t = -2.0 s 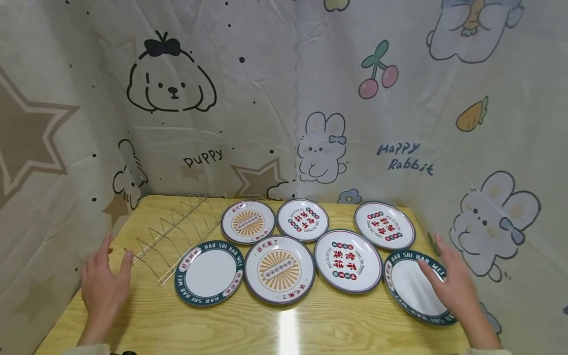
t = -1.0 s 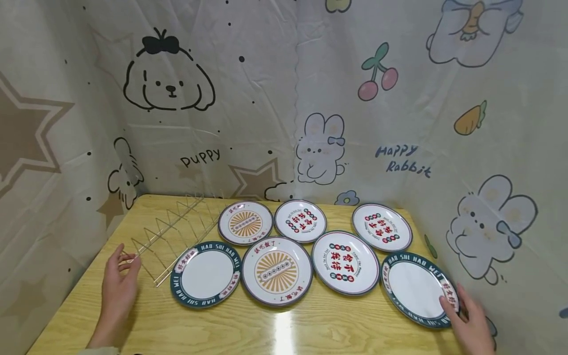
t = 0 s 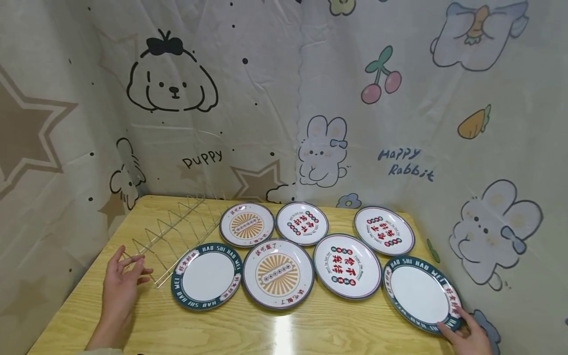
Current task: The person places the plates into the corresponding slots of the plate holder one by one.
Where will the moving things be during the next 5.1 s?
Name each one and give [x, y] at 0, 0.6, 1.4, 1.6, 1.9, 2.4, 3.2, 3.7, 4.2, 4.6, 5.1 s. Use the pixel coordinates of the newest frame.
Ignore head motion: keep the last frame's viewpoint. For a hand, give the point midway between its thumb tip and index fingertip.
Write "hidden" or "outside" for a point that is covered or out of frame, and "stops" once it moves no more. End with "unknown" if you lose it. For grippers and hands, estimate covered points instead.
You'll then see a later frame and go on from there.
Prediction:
green-rimmed white plate: [423, 294] [422, 295] [425, 291] [428, 288] [429, 279] [402, 249] [343, 214] [314, 201] [283, 190] [264, 186] [253, 183]
right hand: [444, 314] [447, 315] [453, 313] [455, 310] [454, 298] [431, 264] [370, 222] [340, 204] [307, 192] [287, 185] [275, 180]

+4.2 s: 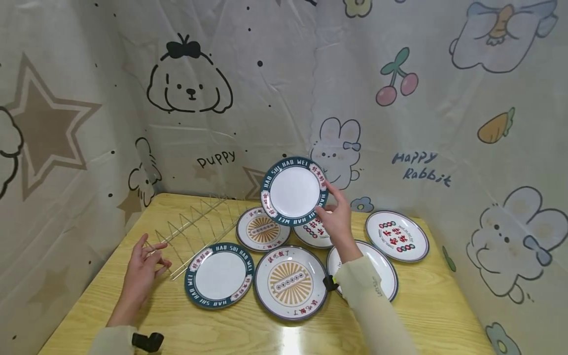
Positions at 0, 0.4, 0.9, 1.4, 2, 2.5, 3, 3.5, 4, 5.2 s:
green-rimmed white plate: [295, 191] [276, 187] [265, 184] [258, 184] [255, 183] [249, 183] [246, 183] [242, 183] [241, 189] [236, 189]
right hand: [318, 194] [299, 186] [286, 181] [277, 180] [272, 180] [266, 181] [262, 182] [258, 184] [257, 188] [253, 190]

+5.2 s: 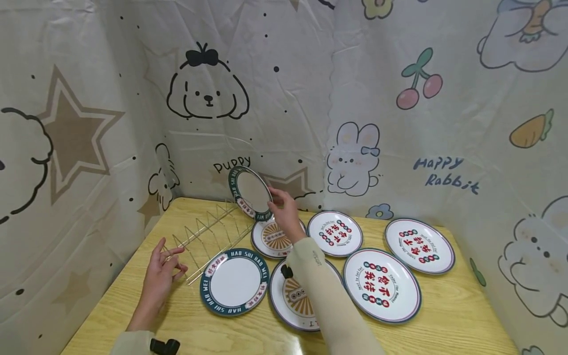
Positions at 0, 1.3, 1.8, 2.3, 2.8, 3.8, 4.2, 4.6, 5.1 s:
right hand: [268, 195] [268, 194] [298, 196] [364, 214] [428, 239] [452, 262] [445, 263] stops

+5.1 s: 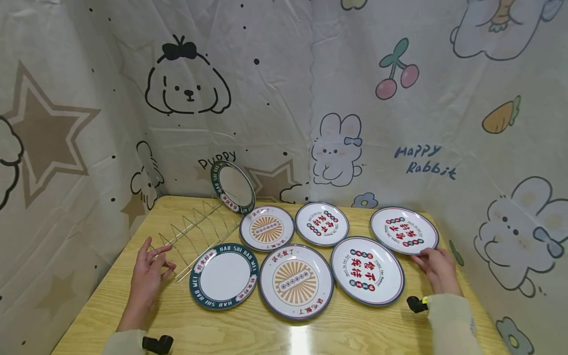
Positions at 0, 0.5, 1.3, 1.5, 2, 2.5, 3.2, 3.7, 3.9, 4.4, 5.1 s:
white plate with red characters: [404, 231] [409, 229] [393, 219] [384, 218] [366, 215] [344, 217] [305, 216] [283, 217] [279, 217] [267, 214] [254, 207]
right hand: [424, 246] [429, 244] [414, 235] [405, 233] [384, 228] [365, 228] [324, 228] [302, 227] [298, 227] [286, 223] [271, 217]

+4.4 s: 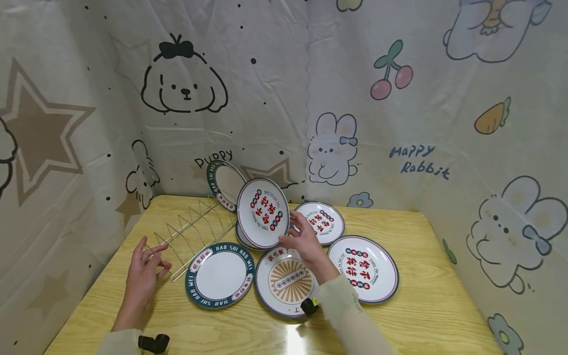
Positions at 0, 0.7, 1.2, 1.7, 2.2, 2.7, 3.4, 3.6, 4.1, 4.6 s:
white plate with red characters: [264, 213] [250, 205] [245, 205] [242, 203] [238, 202] [236, 197] [232, 194] [232, 194] [226, 193] [223, 192]
right hand: [282, 222] [267, 216] [261, 214] [257, 213] [255, 210] [255, 205] [250, 200] [250, 199] [245, 199] [243, 200]

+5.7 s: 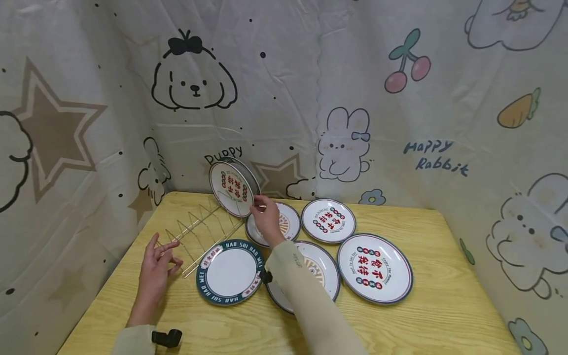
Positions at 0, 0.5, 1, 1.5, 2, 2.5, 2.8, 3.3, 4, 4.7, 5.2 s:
larger white plate with red characters: [375, 268] [375, 268] [375, 268] [375, 268] [375, 268] [375, 268] [375, 268] [375, 268] [383, 273] [383, 262] [364, 249]
right hand: [252, 201] [264, 204] [294, 213] [363, 227] [419, 252] [415, 266] [408, 268] [406, 274] [415, 276] [414, 271] [396, 256]

